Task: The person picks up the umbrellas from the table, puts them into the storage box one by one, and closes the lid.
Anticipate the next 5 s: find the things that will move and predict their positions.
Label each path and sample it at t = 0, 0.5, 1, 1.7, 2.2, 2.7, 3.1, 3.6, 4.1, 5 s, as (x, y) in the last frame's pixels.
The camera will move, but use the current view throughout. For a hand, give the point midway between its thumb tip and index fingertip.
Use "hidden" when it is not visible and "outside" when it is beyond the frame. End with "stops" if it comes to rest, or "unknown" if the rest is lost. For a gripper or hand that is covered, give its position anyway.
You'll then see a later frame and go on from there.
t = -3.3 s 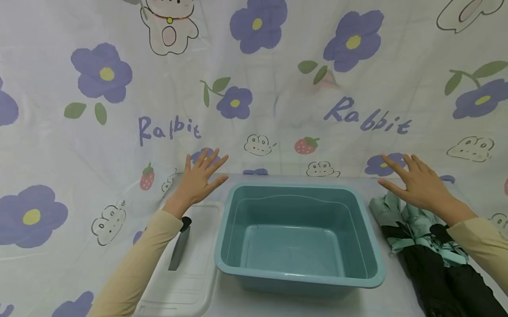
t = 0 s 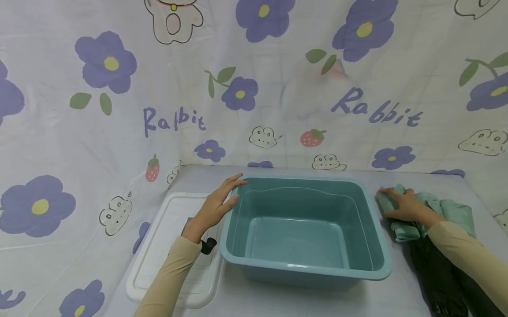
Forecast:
mint green folded umbrella: (395, 216) (396, 210) (396, 200) (394, 192) (392, 188) (382, 181) (373, 177) (351, 181) (331, 189) (305, 199)
right hand: (374, 198) (376, 188) (376, 183) (378, 174) (377, 169) (369, 163) (361, 160) (343, 163) (323, 172) (300, 183)

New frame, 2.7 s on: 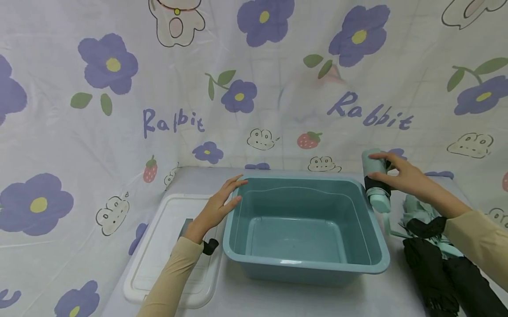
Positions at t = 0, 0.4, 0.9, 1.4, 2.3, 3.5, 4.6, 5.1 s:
mint green folded umbrella: (376, 180) (368, 176) (348, 180) (328, 187) (304, 197) (277, 209) (261, 226) (261, 237)
right hand: (363, 164) (356, 160) (339, 164) (320, 172) (298, 182) (274, 191) (256, 207) (256, 217)

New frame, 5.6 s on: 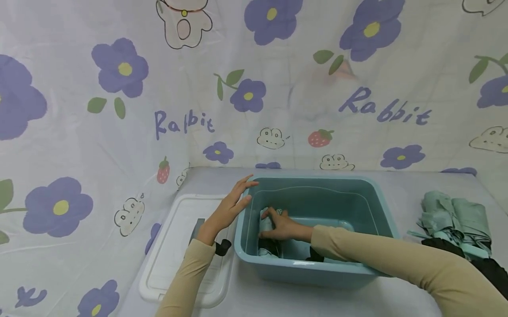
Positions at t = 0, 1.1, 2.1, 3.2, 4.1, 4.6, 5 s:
right hand: (265, 219) (283, 205) (308, 189) (344, 184) (378, 191) (395, 201) (405, 214)

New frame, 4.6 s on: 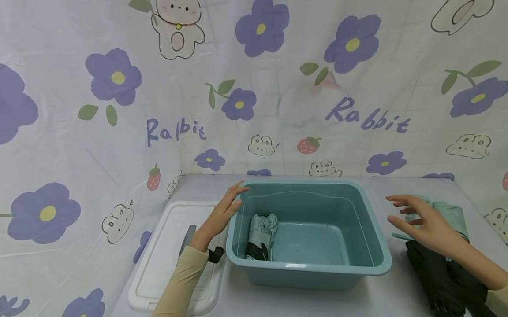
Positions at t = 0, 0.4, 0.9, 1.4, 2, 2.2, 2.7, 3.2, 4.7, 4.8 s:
black folded umbrella: (433, 278) (433, 278) (433, 278) (433, 278) (434, 279) (433, 279) (433, 276) (432, 270) (408, 234) (407, 231)
right hand: (379, 203) (389, 216) (404, 230) (409, 241) (402, 243) (396, 242) (400, 246) (402, 237) (389, 203) (388, 200)

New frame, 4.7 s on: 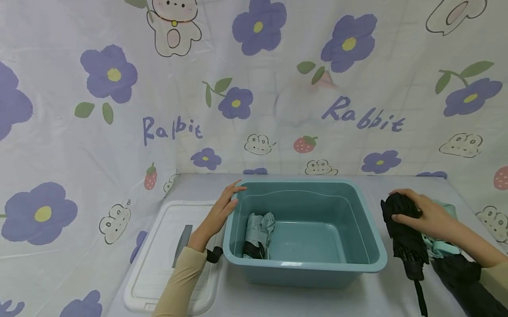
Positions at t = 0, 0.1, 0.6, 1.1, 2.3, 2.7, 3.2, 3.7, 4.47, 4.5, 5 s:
black folded umbrella: (406, 232) (404, 228) (398, 218) (387, 206) (352, 203) (341, 206) (324, 214) (309, 221) (293, 227) (293, 227) (288, 234)
right hand: (385, 201) (383, 198) (378, 188) (369, 176) (338, 175) (327, 178) (312, 187) (299, 193) (285, 200) (284, 200) (281, 209)

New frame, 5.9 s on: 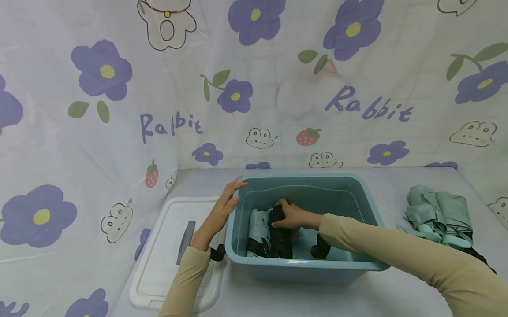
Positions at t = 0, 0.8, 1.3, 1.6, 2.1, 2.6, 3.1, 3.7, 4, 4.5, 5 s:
right hand: (277, 210) (277, 210) (284, 205) (287, 203) (294, 200) (305, 194) (314, 188) (328, 183) (335, 181) (347, 178) (362, 180)

